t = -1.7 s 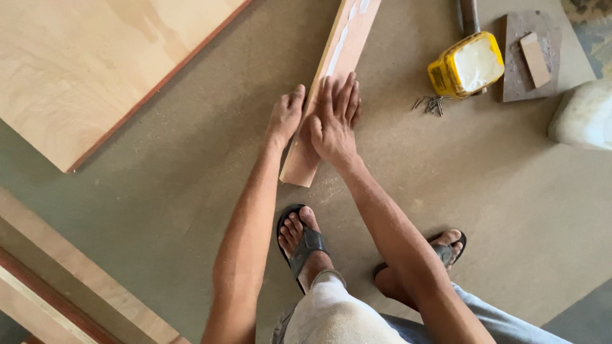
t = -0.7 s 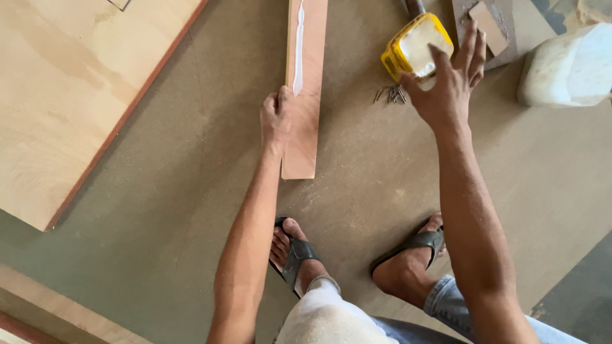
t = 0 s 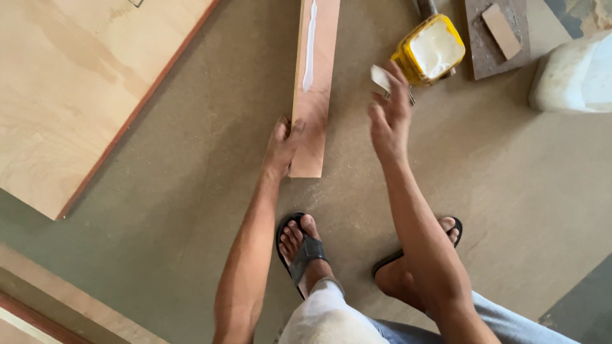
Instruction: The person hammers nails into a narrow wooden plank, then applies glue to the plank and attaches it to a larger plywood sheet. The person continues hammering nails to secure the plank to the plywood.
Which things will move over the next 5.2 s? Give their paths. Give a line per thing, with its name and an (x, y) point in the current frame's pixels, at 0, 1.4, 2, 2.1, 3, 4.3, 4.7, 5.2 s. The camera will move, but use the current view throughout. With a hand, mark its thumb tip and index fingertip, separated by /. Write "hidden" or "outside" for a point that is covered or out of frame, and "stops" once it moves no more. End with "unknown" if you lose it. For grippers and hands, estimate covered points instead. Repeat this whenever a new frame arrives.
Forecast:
narrow wooden plank: (315, 81) (304, 96) (311, 95) (310, 91) (320, 92) (322, 89) (317, 87) (318, 51)
left hand: (303, 121)/(302, 120) (277, 126)/(297, 130) (284, 122)/(299, 125) (285, 121)/(300, 125) (292, 122)/(309, 131) (292, 130)/(295, 138) (300, 144)/(301, 164) (305, 97)/(307, 115)
right hand: (376, 104)/(384, 68) (309, 102)/(316, 62) (317, 147)/(319, 117) (333, 137)/(345, 103) (405, 130)/(422, 104) (321, 134)/(325, 93) (391, 108)/(415, 72) (398, 91)/(428, 52)

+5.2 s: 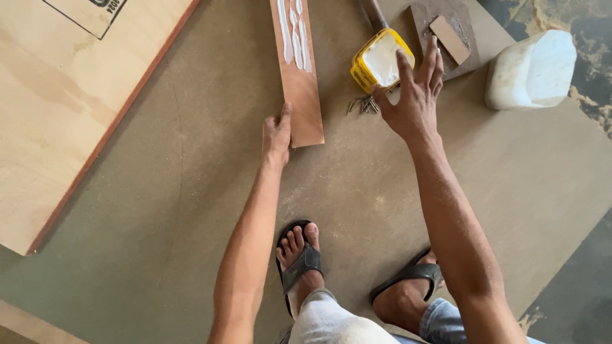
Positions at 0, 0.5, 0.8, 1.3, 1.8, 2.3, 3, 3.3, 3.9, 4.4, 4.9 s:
narrow wooden plank: (297, 59) (300, 55) (300, 60) (299, 61) (300, 69) (301, 75) (301, 64) (301, 65) (302, 66) (299, 69) (298, 72)
left hand: (289, 105)/(293, 122) (287, 103)/(300, 112) (281, 103)/(297, 105) (271, 104)/(303, 107) (270, 104)/(301, 106) stops
right hand: (375, 91)/(400, 52) (376, 87)/(405, 56) (378, 118)/(392, 89) (300, 93)/(295, 53) (305, 130)/(299, 87) (306, 172)/(303, 132) (368, 84)/(395, 49) (379, 95)/(409, 57) (343, 111)/(337, 76) (319, 101)/(315, 63) (320, 151)/(319, 108)

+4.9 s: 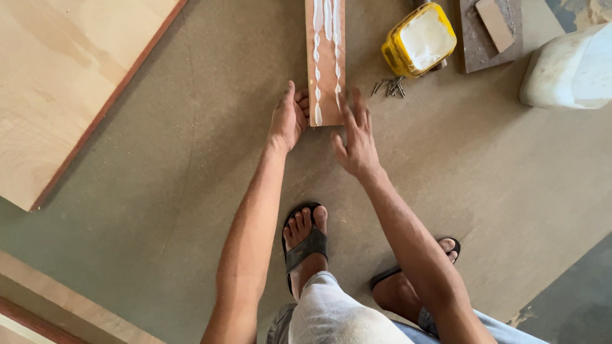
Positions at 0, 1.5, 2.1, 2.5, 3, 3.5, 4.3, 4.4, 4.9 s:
narrow wooden plank: (326, 54) (327, 65) (326, 62) (293, 63) (272, 97) (274, 64) (263, 104) (264, 106) (270, 107)
left hand: (289, 82)/(318, 88) (290, 88)/(319, 93) (290, 90)/(317, 99) (248, 122)/(271, 128) (218, 153)/(213, 153) (294, 72)/(255, 34) (296, 101)/(248, 65) (294, 102)/(247, 67) (286, 102)/(248, 74)
right hand: (337, 137)/(343, 92) (326, 149)/(334, 108) (337, 89)/(351, 48) (348, 99)/(368, 59) (340, 100)/(359, 61) (426, 52)/(455, 18) (397, 71)/(438, 33) (393, 77)/(426, 40) (332, 41)/outside

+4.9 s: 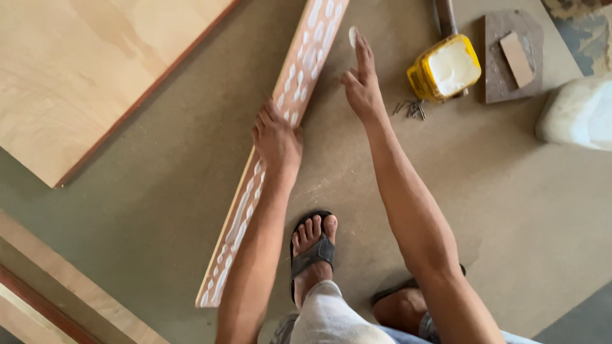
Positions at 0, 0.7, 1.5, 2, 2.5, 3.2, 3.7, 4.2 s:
narrow wooden plank: (280, 129) (283, 133) (310, 136) (338, 184) stops
left hand: (297, 128)/(264, 100) (294, 136)/(261, 108) (291, 121)/(266, 99) (256, 114)/(243, 94) (243, 122)/(230, 97) (218, 121)/(211, 103) (238, 140)/(227, 124) (239, 142)/(227, 126)
right hand: (347, 78)/(358, 33) (342, 36)/outside (319, 56)/(317, 1) (291, 61)/(284, 2) (290, 74)/(283, 29) (294, 54)/(292, 36) outside (271, 46)/outside

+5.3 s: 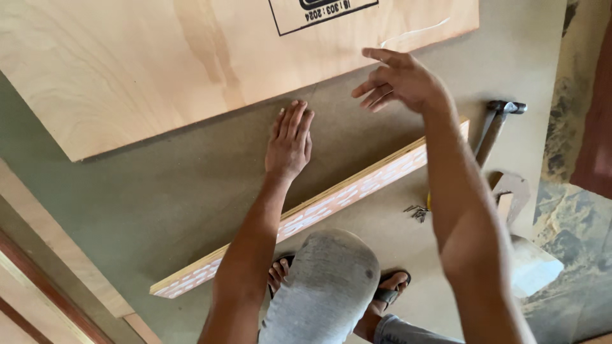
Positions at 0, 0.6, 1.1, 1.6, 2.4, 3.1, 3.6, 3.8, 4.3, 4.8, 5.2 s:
narrow wooden plank: (325, 205) (325, 205) (325, 205) (325, 205) (355, 179) (336, 164) (224, 162) (230, 147) (251, 137) (238, 138) (240, 136)
brown board with small wood block on top: (510, 201) (510, 201) (510, 201) (510, 201) (540, 198) (439, 327) stops
left hand: (307, 133)/(310, 112) (307, 120)/(311, 98) (310, 112)/(311, 89) (317, 79)/(317, 74) (307, 145)/(298, 148) (315, 129)/(313, 135) (247, 127)/(203, 94) (250, 116)/(204, 57) (252, 121)/(214, 73) stops
right hand: (374, 78)/(365, 54) (373, 76)/(370, 26) (387, 78)/(390, 49) (529, 189)/(574, 181) (464, 191)/(545, 157) (376, 133)/(349, 110) (418, 98)/(480, 42) (529, 69)/(589, 20) (469, 77)/(495, 48) (454, 75)/(471, 54) (456, 78)/(470, 59)

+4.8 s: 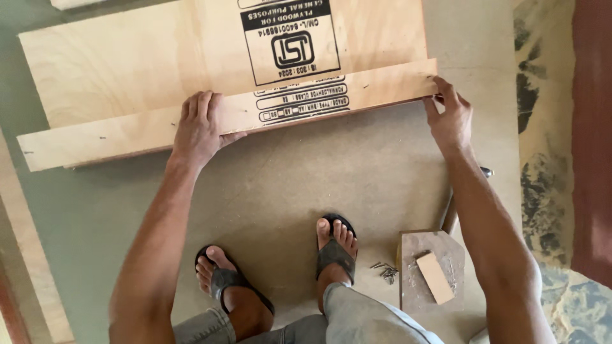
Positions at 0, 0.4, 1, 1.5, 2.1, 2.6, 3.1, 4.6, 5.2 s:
narrow wooden plank: (234, 113) (235, 111) (239, 108) (242, 107) (267, 105) (270, 107) (278, 106) (276, 106) (276, 99)
hammer: (451, 212) (451, 212) (451, 212) (451, 212) (451, 212) (451, 212) (451, 212) (451, 212) (501, 140)
left hand: (246, 135)/(217, 93) (246, 136)/(217, 92) (246, 134)/(217, 90) (244, 135)/(215, 88) (298, 131)/(283, 91) (395, 111)/(405, 83) (394, 102)/(402, 82) (396, 99)/(400, 79) (398, 99)/(404, 78)
right hand: (427, 97)/(438, 77) (429, 100)/(438, 82) (430, 99)/(435, 84) (429, 97)/(434, 82) (432, 93)/(439, 81) (415, 105)/(422, 93) (413, 101)/(422, 86) (445, 118)/(456, 116) (477, 164)/(484, 163)

